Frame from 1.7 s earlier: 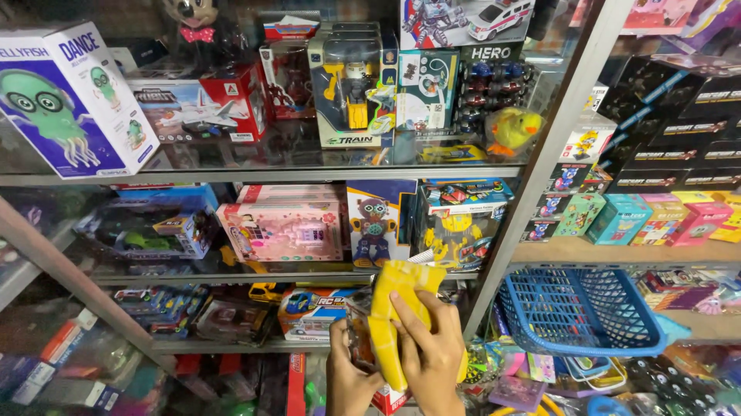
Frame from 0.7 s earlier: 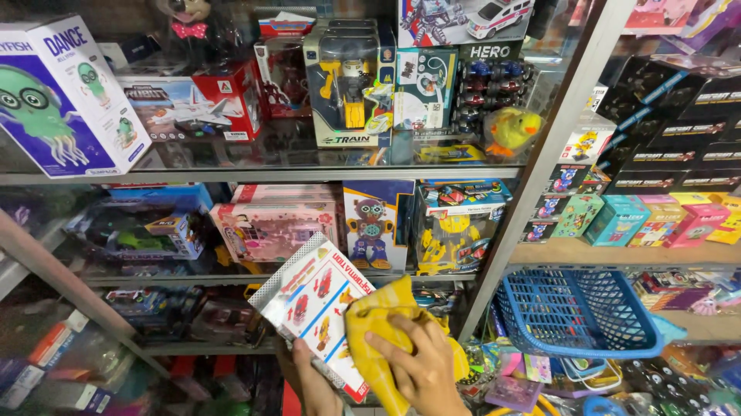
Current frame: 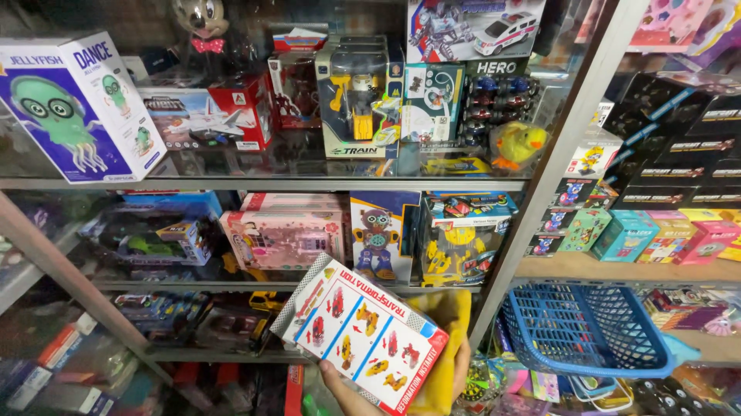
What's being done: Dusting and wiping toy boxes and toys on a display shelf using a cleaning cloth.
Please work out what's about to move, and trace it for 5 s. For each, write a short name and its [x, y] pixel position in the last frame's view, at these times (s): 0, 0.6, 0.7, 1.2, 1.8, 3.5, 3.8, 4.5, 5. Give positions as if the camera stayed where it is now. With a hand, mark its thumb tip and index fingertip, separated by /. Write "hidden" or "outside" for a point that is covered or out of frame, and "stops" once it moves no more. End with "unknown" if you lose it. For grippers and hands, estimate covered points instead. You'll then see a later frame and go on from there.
yellow cleaning cloth: [449, 335] [476, 324] [474, 332] [407, 296] [388, 349] [320, 322] [312, 334] [328, 333] [367, 331]
red transformer robot toy box: [365, 335] [390, 327] [387, 325] [400, 353] [354, 350] hidden hidden hidden [316, 349]
left hand: [312, 351]/[327, 326] [337, 339]/[354, 320] [338, 331]/[355, 314] [378, 374]/[356, 309] [325, 338]/[358, 322] unknown
right hand: [454, 339]/[455, 324] [485, 322]/[483, 310] [480, 325]/[474, 312] [412, 323]/[411, 304] [394, 342]/[387, 318] [334, 312]/[325, 293] [325, 323]/[318, 308] [330, 320]/[321, 304] [383, 317]/[377, 310]

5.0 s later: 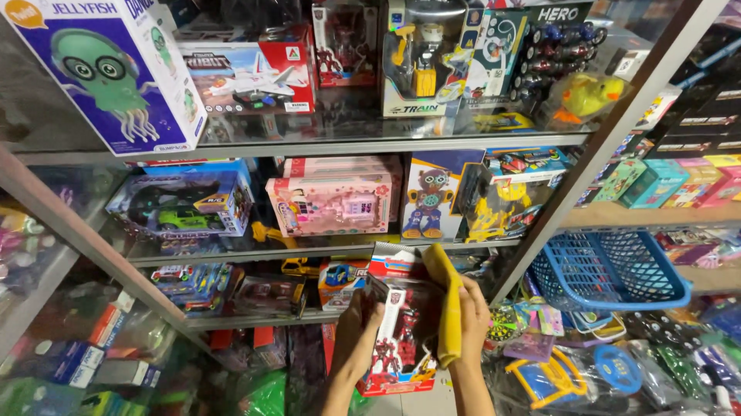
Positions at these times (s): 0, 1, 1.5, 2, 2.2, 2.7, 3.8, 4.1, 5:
yellow cleaning cloth: [447, 303] [444, 336] [457, 323] [446, 338] [452, 323] [457, 298] [446, 273] [444, 287] [438, 317]
red transformer robot toy box: [399, 324] [376, 299] [386, 298] [380, 301] [382, 297] [370, 291] [389, 308] [388, 296] [383, 310]
left hand: [381, 304]/[376, 300] [372, 336]/[334, 307] [352, 321]/[355, 301] [346, 315]/[343, 295] [351, 313]/[349, 293] [336, 310]/[346, 289] [346, 306]/[352, 295] [351, 292]/[354, 278] [397, 327]/[380, 288]
right hand: [464, 288]/[453, 281] [450, 312]/[432, 284] [442, 319]/[435, 294] [444, 323]/[452, 296] [447, 322]/[442, 297] [456, 307]/[461, 288] [448, 262]/[441, 241] [453, 273]/[448, 251] [436, 296]/[425, 283]

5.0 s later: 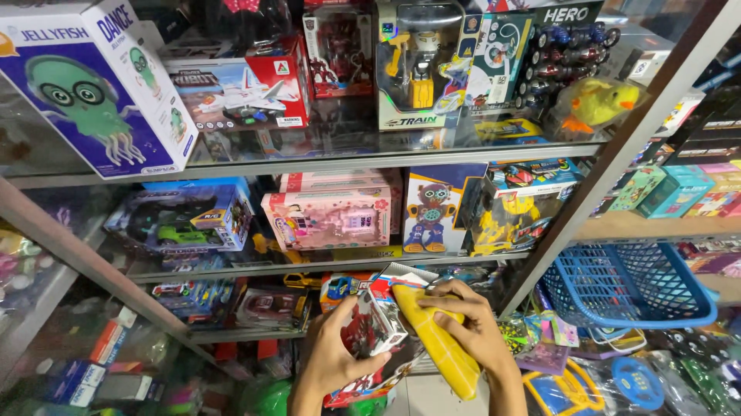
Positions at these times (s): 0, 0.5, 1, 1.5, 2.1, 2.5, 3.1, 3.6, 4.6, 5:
yellow cleaning cloth: [438, 340] [412, 381] [405, 399] [462, 388] [439, 376] [424, 393] outside [493, 339] [434, 396] [488, 345]
red transformer robot toy box: [376, 335] [363, 391] outside [394, 387] [365, 330] [366, 316] [390, 317] [405, 341] [374, 313] [398, 320]
left hand: [391, 355]/[373, 310] [378, 404]/[363, 350] [399, 413]/[392, 364] outside/[383, 355] [324, 358]/[335, 333] [346, 355]/[328, 328] [379, 357]/[343, 323] [376, 370]/[363, 338] [361, 350]/[342, 324] [376, 352]/[371, 327]
right hand: [435, 317]/[423, 302] [411, 357]/[398, 336] [412, 385]/[397, 356] [473, 359]/[452, 337] [436, 356]/[435, 321] [435, 369]/[440, 343] [425, 380]/[452, 351] [490, 362]/[476, 336] [443, 354]/[434, 332] [485, 344]/[495, 323]

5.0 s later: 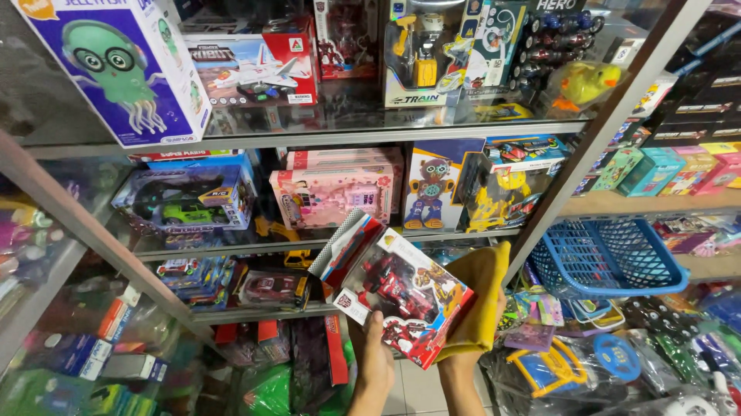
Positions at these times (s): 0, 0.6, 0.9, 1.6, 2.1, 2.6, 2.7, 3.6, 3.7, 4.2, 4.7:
yellow cleaning cloth: [480, 300] [478, 306] [466, 313] [483, 284] [464, 274] [455, 257] [462, 274] [514, 252] [515, 245] [472, 270] [492, 227]
red transformer robot toy box: [396, 289] [398, 284] [398, 273] [404, 267] [397, 262] [404, 274] [416, 284] [427, 248] [428, 237] [408, 199] [395, 231]
left hand: [376, 316]/[370, 298] [382, 310]/[372, 292] [383, 296]/[371, 275] [387, 292]/[372, 277] [391, 284]/[359, 269] [427, 304]/[391, 274] [440, 310]/[397, 265] [381, 275]/[388, 253] [387, 269]/[394, 249] [425, 244]/[357, 227] [376, 265]/[373, 245]
right hand: [478, 299]/[485, 282] [475, 298]/[486, 283] [465, 307]/[480, 289] [482, 280]/[491, 261] [470, 263]/[472, 238] [435, 276]/[433, 238] [431, 288]/[427, 249] [508, 243]/[476, 223] [498, 243]/[466, 227] [447, 244]/[433, 232] [511, 211]/[481, 196]

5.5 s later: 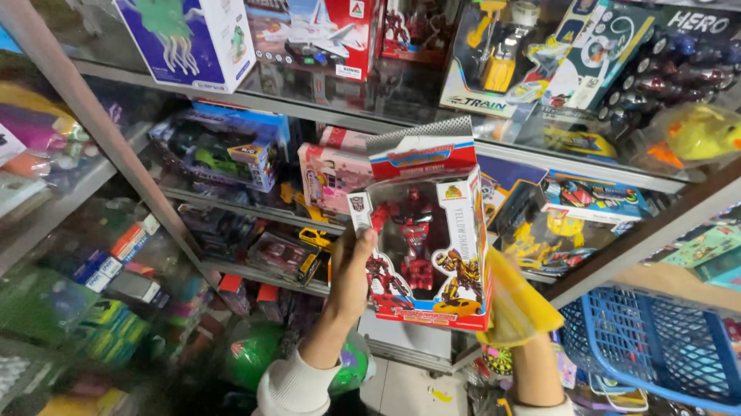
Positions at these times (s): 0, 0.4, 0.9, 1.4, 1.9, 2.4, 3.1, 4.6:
yellow cleaning cloth: [515, 303] [472, 273] [409, 186] [409, 194] [409, 173] [426, 151] [424, 134] [336, 178]
red transformer robot toy box: [423, 231] [429, 104] [398, 38] [411, 25] [417, 9] outside outside outside
left hand: [367, 232]/[376, 227] [380, 132]/[362, 75] [372, 65]/[359, 22] [397, 109]/[357, 51] [402, 97]/[369, 40] [386, 48]/outside [407, 44]/outside [324, 168]/[301, 132]
right hand: [491, 255]/[474, 244] [466, 237]/[495, 145] [394, 156]/[453, 78] [392, 164]/[458, 102] [392, 139]/[432, 75] [403, 114]/[436, 59] [404, 94]/[437, 53] [344, 164]/[351, 141]

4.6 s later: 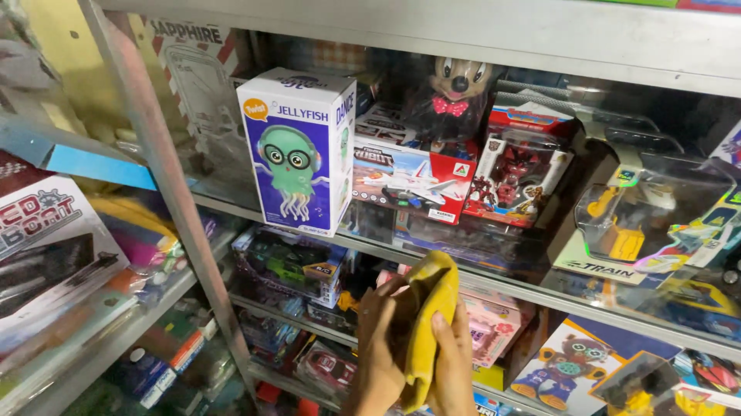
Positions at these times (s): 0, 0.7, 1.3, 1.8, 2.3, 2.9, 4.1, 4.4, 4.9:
yellow cleaning cloth: [428, 324] [377, 225] [350, 229] [424, 275] outside outside outside outside outside
purple and white jellyfish toy box: [299, 153] [300, 156] [309, 163] [370, 198] outside outside outside outside outside
left hand: [423, 321]/[401, 280] [265, 176]/[255, 164] [262, 190]/[283, 193] [326, 256]/[329, 214] outside/[616, 334] outside outside outside outside
right hand: [441, 313]/[443, 281] [396, 215]/[399, 197] [377, 201]/[369, 184] [464, 250]/[443, 232] outside outside outside outside outside

